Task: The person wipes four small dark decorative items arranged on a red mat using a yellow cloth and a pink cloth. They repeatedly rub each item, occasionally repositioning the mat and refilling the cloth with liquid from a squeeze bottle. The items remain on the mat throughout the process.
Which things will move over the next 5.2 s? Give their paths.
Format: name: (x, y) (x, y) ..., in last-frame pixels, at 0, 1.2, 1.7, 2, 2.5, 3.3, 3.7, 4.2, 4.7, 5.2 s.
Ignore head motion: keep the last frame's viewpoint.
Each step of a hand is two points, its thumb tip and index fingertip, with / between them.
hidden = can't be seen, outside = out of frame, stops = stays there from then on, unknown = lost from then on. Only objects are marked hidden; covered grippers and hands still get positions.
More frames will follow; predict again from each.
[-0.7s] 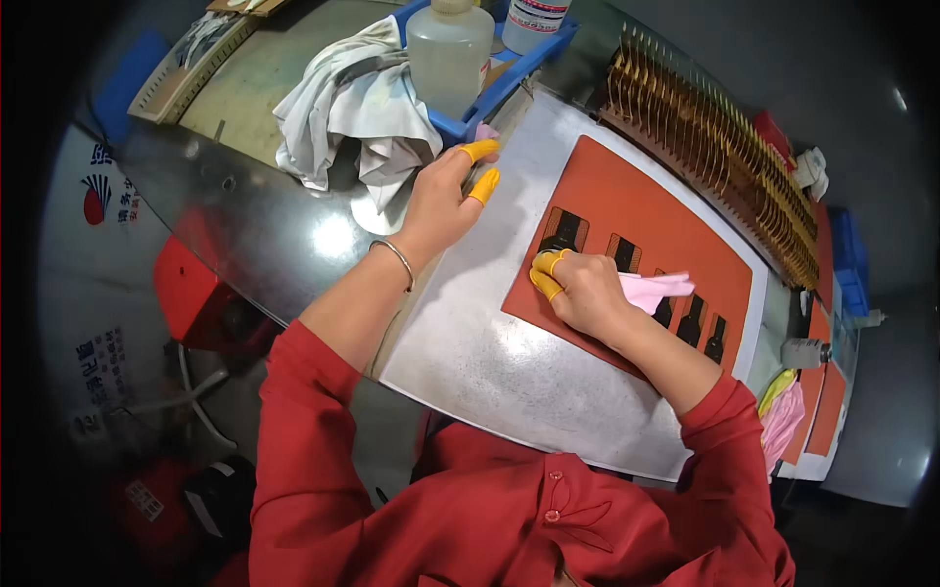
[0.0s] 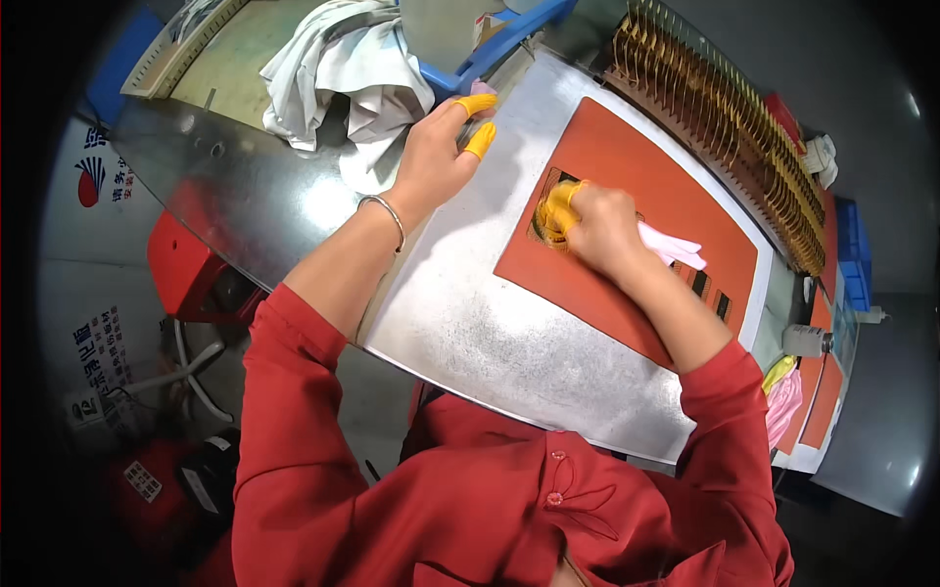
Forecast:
pink wiping cloth with yellow tip: (656, 244) (671, 232) (667, 224) (670, 224) (675, 220) (677, 254) (664, 255) (645, 240) (659, 242) (668, 224)
right hand: (558, 218)/(559, 213) (574, 190)/(574, 184) (576, 178)/(576, 176) (579, 173)/(579, 171) (575, 175)/(574, 172) (580, 224)/(584, 216) (577, 228)/(574, 219) (540, 219)/(542, 210) (557, 224)/(564, 222) (565, 192)/(567, 186)

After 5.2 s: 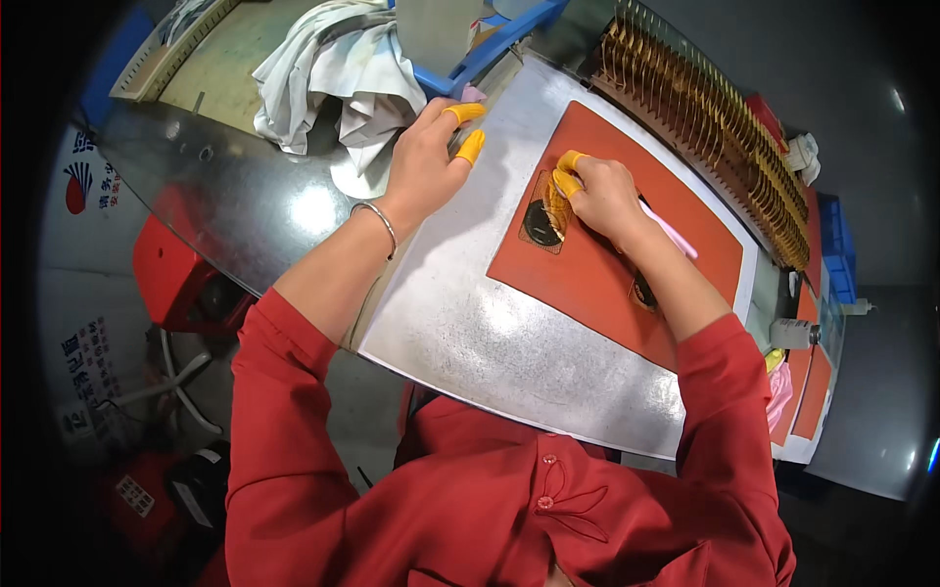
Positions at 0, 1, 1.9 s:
pink wiping cloth with yellow tip: (656, 225) (675, 451) (672, 473)
dark watch-shaped decorative piece on amber film: (621, 200) (602, 180) hidden
left hand: (475, 139)/(476, 117) (568, 187)/(610, 142) (800, 237)/(822, 211)
right hand: (554, 194)/(557, 188) (692, 424)/(688, 424) (705, 450)/(706, 446)

